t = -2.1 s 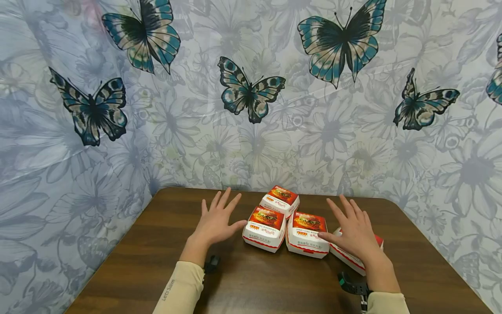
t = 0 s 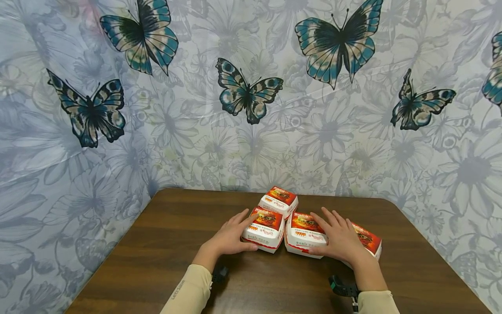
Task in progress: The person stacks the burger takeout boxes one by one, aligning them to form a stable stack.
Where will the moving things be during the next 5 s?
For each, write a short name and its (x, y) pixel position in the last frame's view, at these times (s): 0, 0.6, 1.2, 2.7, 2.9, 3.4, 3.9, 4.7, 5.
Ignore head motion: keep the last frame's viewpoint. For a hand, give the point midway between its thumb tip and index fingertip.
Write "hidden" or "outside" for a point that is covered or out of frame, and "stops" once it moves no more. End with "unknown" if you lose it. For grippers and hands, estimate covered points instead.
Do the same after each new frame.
red and white burger box: (264, 229) (263, 233) (262, 235) (262, 240) (263, 240) (264, 240) (266, 243) (268, 249) (268, 253)
red and white burger box: (306, 235) (306, 235) hidden (308, 233) (309, 230) (307, 221) (292, 225) (278, 227) (275, 227)

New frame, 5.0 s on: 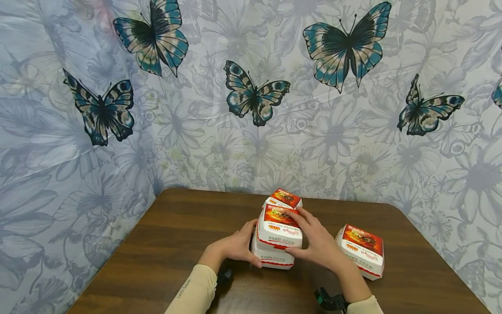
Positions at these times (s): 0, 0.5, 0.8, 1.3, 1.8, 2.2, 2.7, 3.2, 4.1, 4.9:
red and white burger box: (282, 201) (282, 201) (282, 201) (282, 201) (282, 201) (282, 201) (282, 201) (281, 200) (281, 200) (292, 194)
left hand: (262, 242) (261, 243) (260, 241) (260, 225) stops
right hand: (286, 232) (284, 232) (284, 233) (283, 234) (287, 230) (309, 211) (305, 199) (295, 203) (292, 212) (303, 200)

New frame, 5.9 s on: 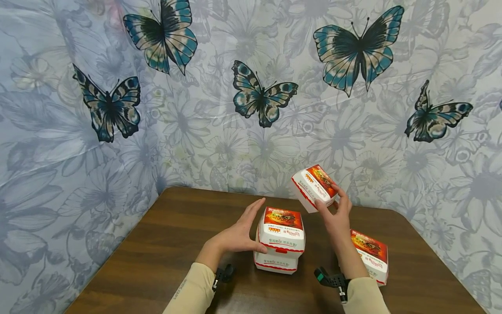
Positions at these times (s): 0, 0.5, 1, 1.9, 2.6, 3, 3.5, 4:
red and white burger box: (315, 188) (309, 192) (305, 196) (290, 210) (285, 215) stops
right hand: (326, 193) (326, 196) (324, 198) (309, 208) (303, 212) stops

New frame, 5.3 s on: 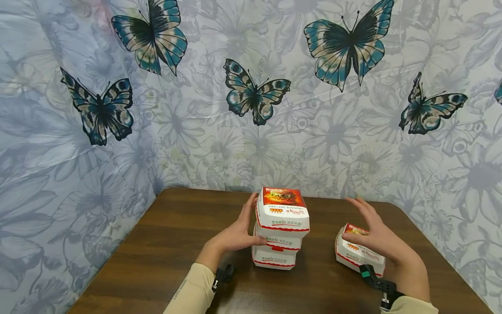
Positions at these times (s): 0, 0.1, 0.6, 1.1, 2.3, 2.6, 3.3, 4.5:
red and white burger box: (360, 249) (360, 249) (360, 249) (359, 250) (344, 241) (343, 237) (342, 220) (336, 186)
right hand: (346, 216) (347, 221) (359, 239) (362, 244) (351, 240) (350, 236) (352, 223) (351, 196)

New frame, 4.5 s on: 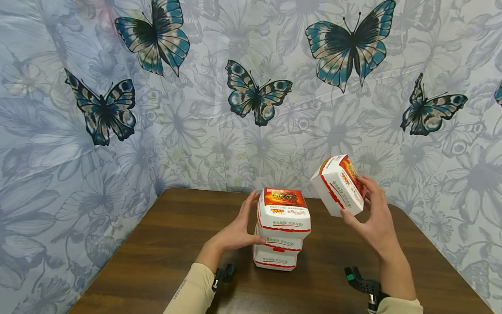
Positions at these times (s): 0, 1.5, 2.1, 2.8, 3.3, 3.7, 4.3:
red and white burger box: (338, 186) (301, 195) (291, 188) (291, 189) (291, 188) (289, 187) (287, 187)
left hand: (261, 216) (269, 208) (269, 208) (266, 206) (267, 205) (266, 203) (265, 201)
right hand: (353, 196) (319, 202) (310, 197) (308, 197) stops

